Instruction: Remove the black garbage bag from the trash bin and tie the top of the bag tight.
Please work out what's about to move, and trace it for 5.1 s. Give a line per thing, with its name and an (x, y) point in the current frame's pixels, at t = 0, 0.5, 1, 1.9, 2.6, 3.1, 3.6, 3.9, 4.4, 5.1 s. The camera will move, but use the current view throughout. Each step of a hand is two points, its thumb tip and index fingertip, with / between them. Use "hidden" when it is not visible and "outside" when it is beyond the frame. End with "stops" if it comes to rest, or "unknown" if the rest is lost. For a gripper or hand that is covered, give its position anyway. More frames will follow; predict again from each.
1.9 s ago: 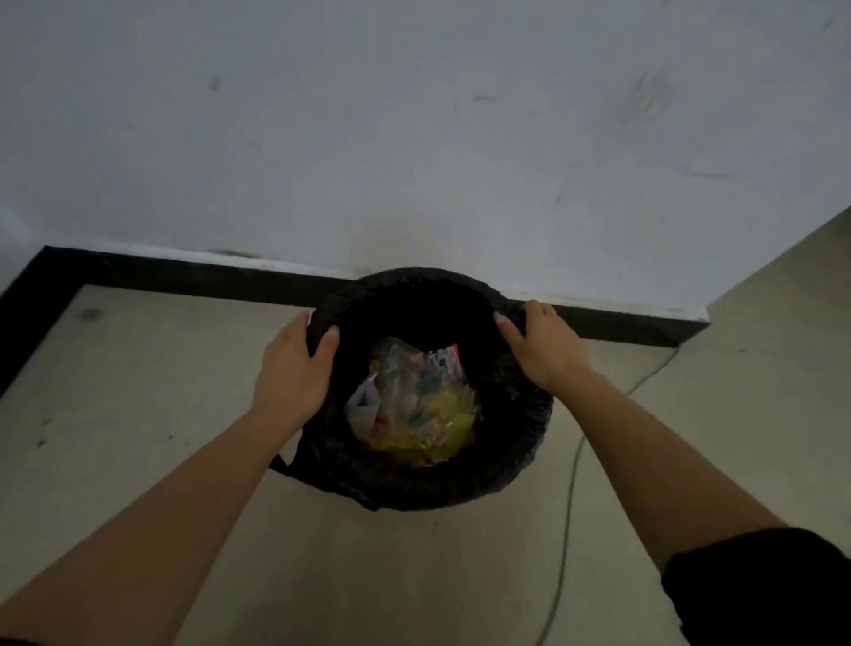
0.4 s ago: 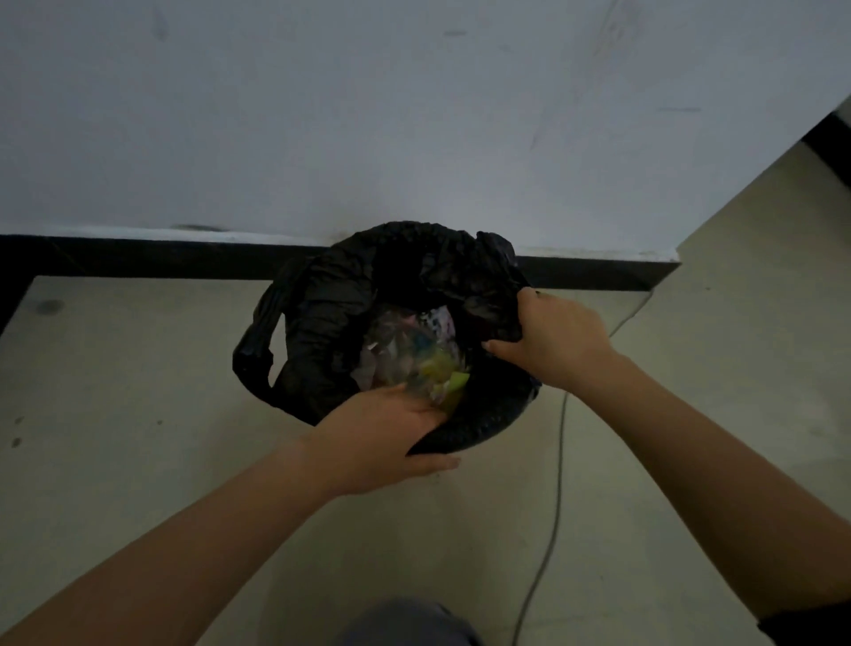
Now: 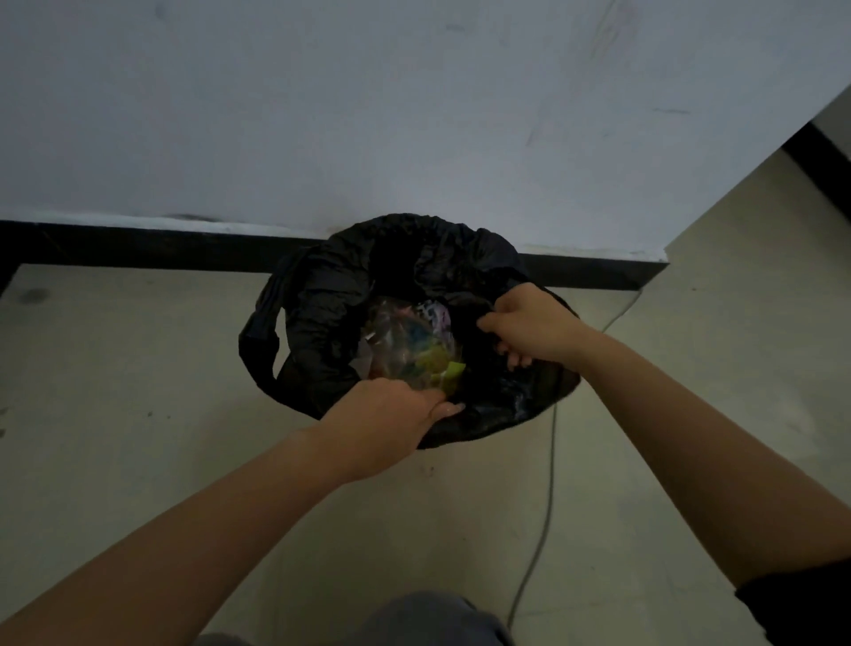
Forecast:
black garbage bag: (406, 333) (401, 317) (397, 320) (390, 349) (395, 299) (47, 114) outside (38, 494) (70, 497) (40, 449)
left hand: (453, 402)/(446, 395) (372, 325)/(349, 314) (316, 294)/(292, 251) (354, 296)/(349, 326) (268, 157)/(313, 199) unknown
right hand: (484, 319)/(499, 334) (471, 268)/(474, 228) (492, 252)/(490, 259) (440, 363)/(429, 303) (456, 149)/(484, 166) unknown

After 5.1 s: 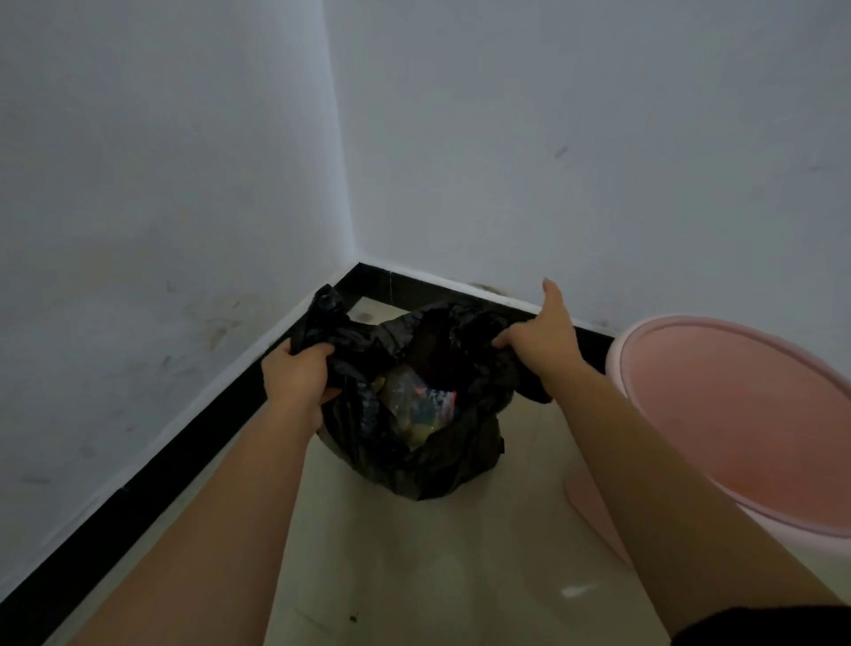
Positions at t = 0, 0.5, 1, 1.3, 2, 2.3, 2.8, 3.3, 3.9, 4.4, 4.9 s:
black garbage bag: (416, 400) (411, 397) (407, 386) (406, 389) (407, 379) (408, 382) (408, 393) (417, 396) (417, 403) (413, 402) (404, 413)
left hand: (334, 346)/(324, 331) (323, 353)/(306, 345) (281, 298)/(285, 293) (282, 261)/(288, 285) (239, 224)/(252, 229) (299, 207)/(308, 215) (409, 242)/(414, 218) (453, 267)/(438, 244) (426, 291)/(435, 311) (391, 294)/(421, 288) (405, 321)/(415, 305)
right hand: (501, 336)/(546, 275) (447, 351)/(472, 345) (549, 321)/(560, 326) (478, 285)/(501, 287) (577, 239)/(555, 240) (513, 202)/(502, 230) (457, 225)/(467, 219) (433, 247)/(420, 251) (436, 254)/(454, 301) (481, 248)/(472, 267) (429, 352)/(439, 357)

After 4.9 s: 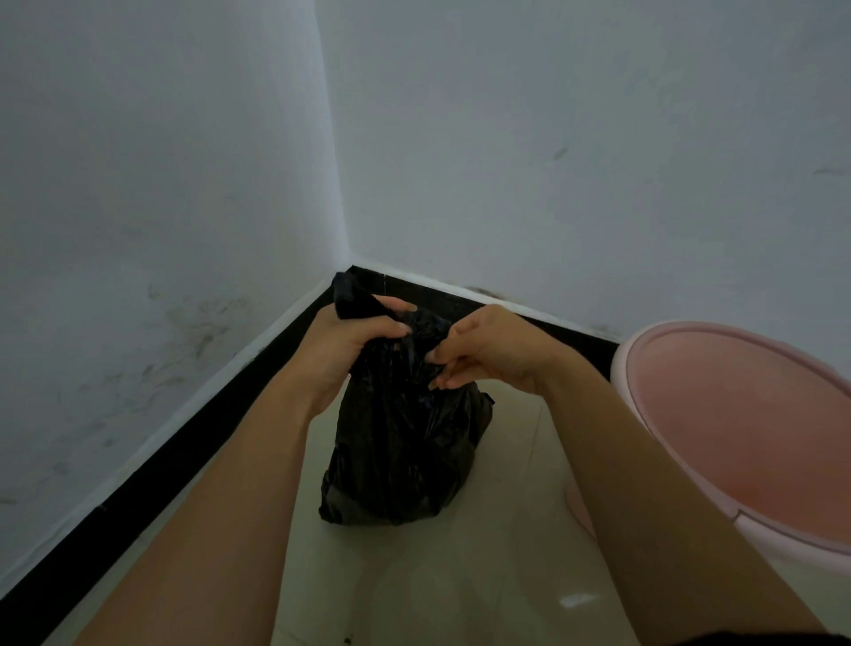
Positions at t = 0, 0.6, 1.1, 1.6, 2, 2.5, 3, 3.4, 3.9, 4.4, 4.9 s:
black garbage bag: (403, 426) (404, 437) (409, 438) (412, 444) (416, 449) (415, 443) (420, 446) (419, 456) (421, 444) (419, 449) (420, 456)
left hand: (403, 329)/(415, 311) (395, 354)/(412, 324) (381, 335)/(380, 341) (382, 339)/(382, 318) (391, 345)/(397, 321) (386, 344)/(393, 329) (318, 391)/(346, 372) (354, 377)/(360, 384) (354, 356)/(371, 364) (326, 383)/(333, 390) (329, 384)/(348, 412)
right hand: (429, 361)/(440, 366) (411, 376)/(407, 346) (405, 364)/(422, 343) (406, 373)/(405, 378) (444, 343)/(412, 332) (437, 304)/(434, 308) (514, 348)/(512, 353) (462, 344)/(456, 353) (479, 334)/(454, 346) (504, 381)/(497, 386) (516, 356)/(498, 376)

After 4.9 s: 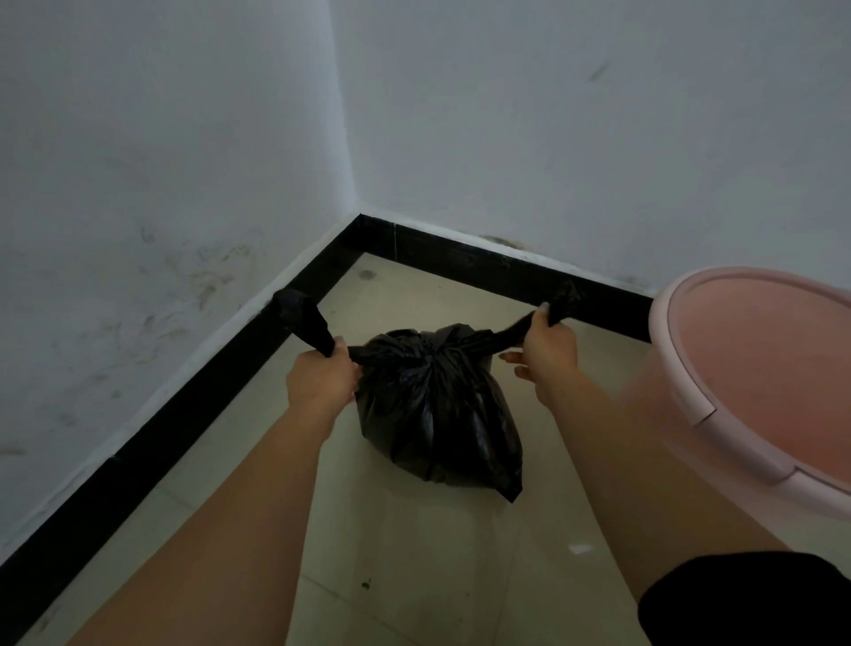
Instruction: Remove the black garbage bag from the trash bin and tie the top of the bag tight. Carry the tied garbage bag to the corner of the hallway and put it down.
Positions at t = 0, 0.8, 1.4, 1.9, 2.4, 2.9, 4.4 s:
black garbage bag: (437, 410) (442, 422) (455, 423) (474, 434) (467, 440) (456, 431) hidden
left hand: (339, 336)/(360, 365) (424, 351)/(415, 331) (454, 357)/(443, 339) (488, 363)/(460, 362) (455, 364)/(440, 376) (438, 371)/(433, 349) unknown
right hand: (540, 307)/(519, 328) (452, 292)/(447, 296) (445, 266)/(456, 282) (445, 260)/(466, 276) (463, 241)/(479, 243) (421, 263)/(429, 259) unknown

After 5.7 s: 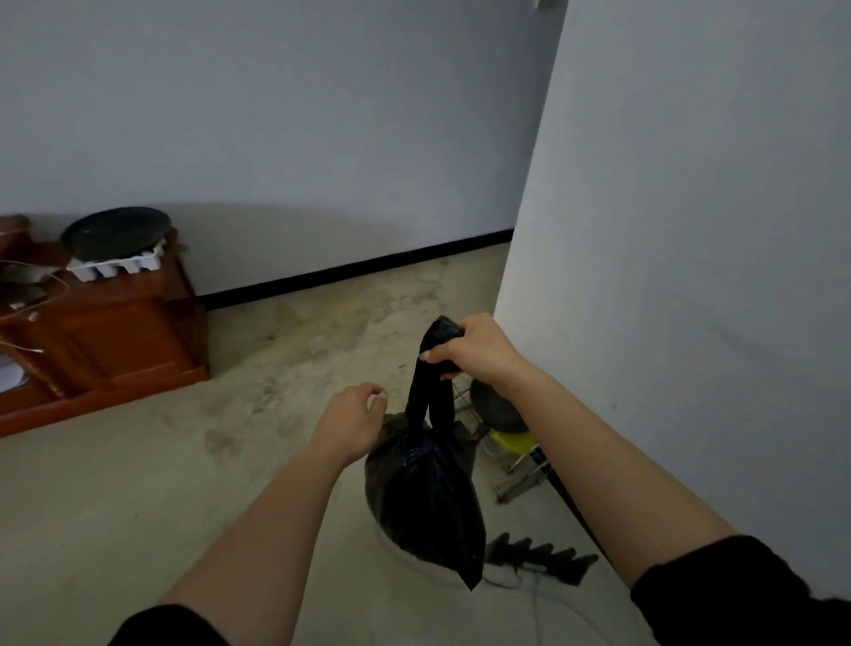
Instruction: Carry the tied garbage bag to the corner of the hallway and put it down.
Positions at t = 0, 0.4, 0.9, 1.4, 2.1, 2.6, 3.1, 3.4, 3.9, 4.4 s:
black garbage bag: (425, 490) (375, 310) (369, 225) (407, 178) (465, 145) (495, 153) (505, 170) (502, 191) (494, 203) (491, 203)
left hand: (383, 390)/(382, 390) (350, 265)/(352, 269) (353, 181)/(357, 185) (401, 139)/(403, 143) (459, 113)/(463, 117) (489, 123)/(492, 121) (490, 150)/(495, 145) (486, 165)/(494, 159) stops
right hand: (424, 355)/(432, 355) (377, 239)/(380, 239) (379, 176)/(386, 178) (416, 138)/(418, 138) (474, 124)/(476, 121) (499, 138)/(503, 141) (510, 166)/(514, 160) (508, 186)/(511, 183) (501, 198)/(501, 196) (496, 197)/(495, 197)

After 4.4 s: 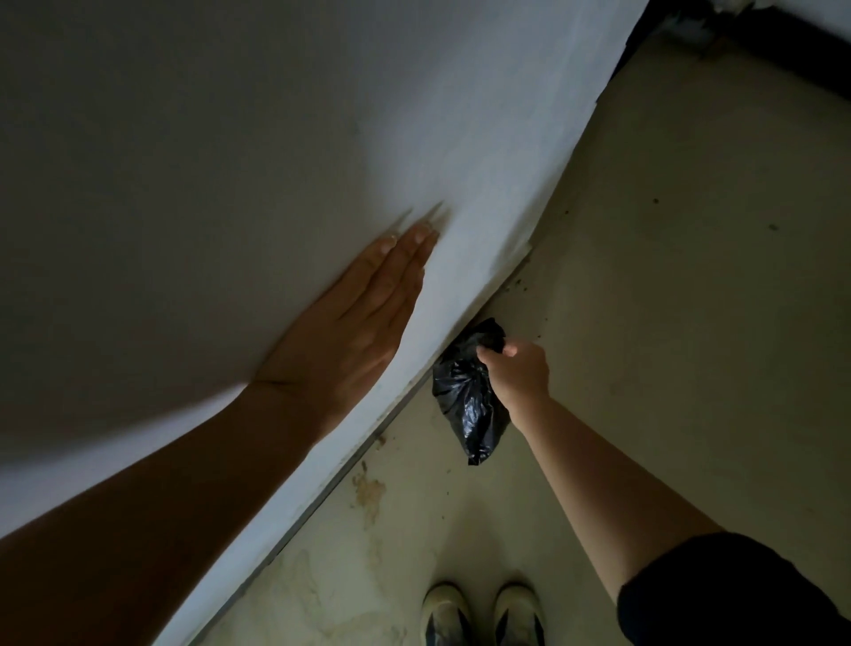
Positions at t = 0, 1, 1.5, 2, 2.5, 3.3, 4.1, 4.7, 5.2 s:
black garbage bag: (469, 392) outside outside hidden hidden hidden hidden hidden hidden
right hand: (483, 346)/(482, 361) outside unknown

